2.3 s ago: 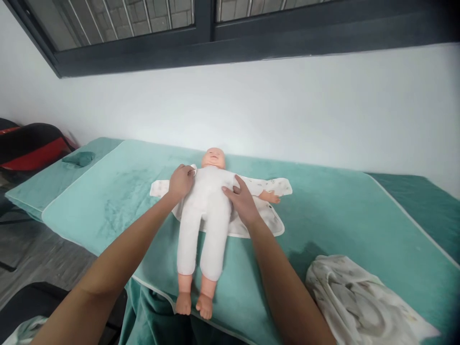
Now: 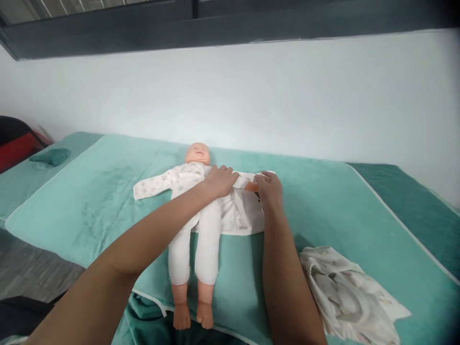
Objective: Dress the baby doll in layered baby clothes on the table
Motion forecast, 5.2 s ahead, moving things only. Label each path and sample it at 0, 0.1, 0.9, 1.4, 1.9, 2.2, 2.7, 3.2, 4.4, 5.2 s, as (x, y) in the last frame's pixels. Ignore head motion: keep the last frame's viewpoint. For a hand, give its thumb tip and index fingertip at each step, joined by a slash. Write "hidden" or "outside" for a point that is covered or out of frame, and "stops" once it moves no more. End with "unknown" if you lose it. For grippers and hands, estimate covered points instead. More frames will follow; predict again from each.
baby doll: (200, 196) (198, 194) (185, 192) (191, 201) (189, 206) (189, 206) (188, 206) (191, 208) (187, 207) (194, 194)
white printed baby shirt: (203, 188) (201, 186) (210, 196) (194, 197) (190, 198) (188, 199) (184, 199) (187, 198) (186, 196) (195, 187)
left hand: (231, 186)/(235, 180) (233, 184)/(238, 178) (223, 178)/(225, 167) (201, 164)/(209, 164) (185, 179)/(190, 175) (181, 191)/(185, 182) (165, 207)/(170, 200) (155, 193)/(152, 180) (167, 190)/(170, 187) (172, 185)/(174, 182)
right hand: (256, 176)/(260, 172) (269, 171)/(270, 167) (263, 169)/(255, 175) (209, 200)/(202, 185) (203, 187)/(200, 178) (201, 189)/(196, 178) (193, 180)/(190, 173) (209, 183)/(208, 175) (214, 194)/(212, 200) (230, 194)/(227, 195)

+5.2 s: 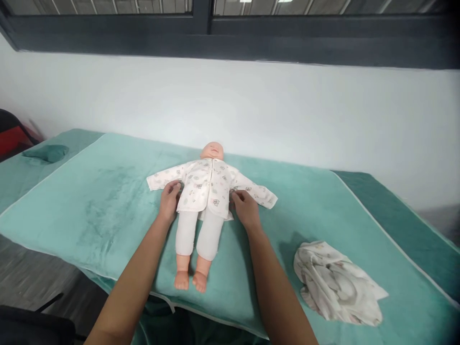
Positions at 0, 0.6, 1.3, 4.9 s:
baby doll: (205, 194) (210, 202) stops
white printed baby pants: (336, 283) (336, 283) (334, 276) (189, 273)
left hand: (181, 185)/(182, 182) (177, 192)/(181, 193) (179, 233)/(178, 238) unknown
right hand: (236, 195)/(233, 195) (248, 205)/(252, 194) (322, 308)/(329, 290) (207, 234)/(225, 224)

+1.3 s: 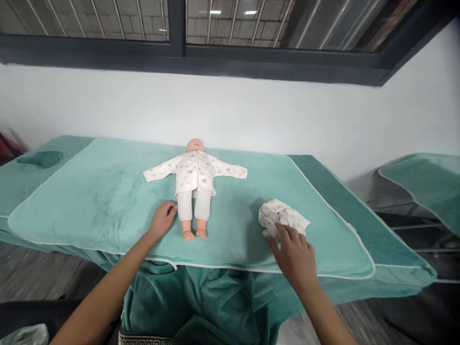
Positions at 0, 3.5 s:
white printed baby pants: (282, 218) (185, 209)
right hand: (273, 236)/(277, 225) (193, 165)/(203, 170)

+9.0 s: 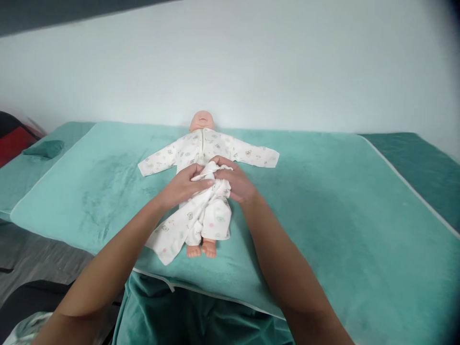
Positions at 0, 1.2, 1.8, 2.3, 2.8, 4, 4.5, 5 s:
white printed baby pants: (199, 211) (199, 207) (194, 208) (191, 218) (189, 235) (189, 232) (182, 222) (183, 217)
left hand: (214, 181)/(204, 181) (207, 191)/(207, 187) (201, 181)/(205, 184) (179, 190)/(189, 192) (165, 231)/(171, 223) (161, 211)/(168, 214) (162, 170)/(161, 189) (170, 169)/(168, 183)
right hand: (211, 175)/(213, 170) (205, 173)/(204, 169) (202, 184)/(206, 174) (188, 203)/(186, 192) unknown

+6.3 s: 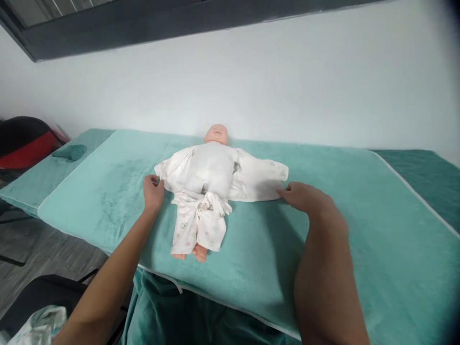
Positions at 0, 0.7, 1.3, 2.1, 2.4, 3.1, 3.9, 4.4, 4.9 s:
white printed baby pants: (199, 219) (200, 220) (206, 211) (209, 218) (208, 217) (208, 213) (213, 211) (210, 213) (210, 207)
left hand: (162, 181)/(158, 179) (181, 198)/(183, 195) (184, 194)/(188, 190) (191, 203)/(195, 197) (189, 201)/(189, 195) (190, 181)/(183, 186) (195, 178)/(194, 172) (195, 177)/(192, 177) (194, 158)/(191, 159)
right hand: (279, 189)/(287, 195) (223, 204)/(225, 205) (235, 176)/(235, 175) (230, 195)/(227, 198) (231, 197)/(223, 195) (231, 181)/(235, 185) (237, 169)/(238, 178) (232, 174)/(235, 178) (226, 151)/(231, 159)

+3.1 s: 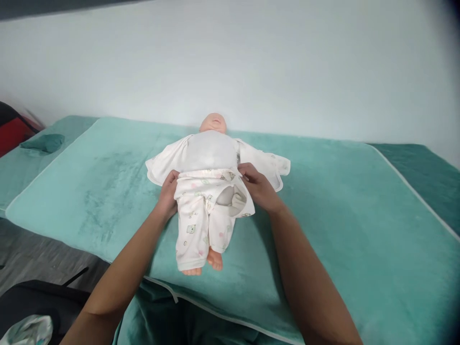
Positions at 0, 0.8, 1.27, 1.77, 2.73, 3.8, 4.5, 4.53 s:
white printed baby pants: (207, 213) (211, 209) (208, 213) (208, 204) (208, 205) (212, 208) (206, 201) (206, 201)
left hand: (186, 177)/(178, 183) (191, 174)/(190, 167) (191, 172)/(188, 172) (189, 151)/(186, 152) (190, 153)/(187, 153) (191, 174)/(194, 162) (198, 171)/(201, 167) (198, 172)/(201, 168)
right hand: (234, 177)/(237, 181) (238, 164)/(239, 173) (234, 169)/(236, 173) (226, 143)/(230, 152) (223, 146)/(226, 148) (237, 160)/(238, 165) (234, 167)/(238, 170) (234, 167)/(238, 170)

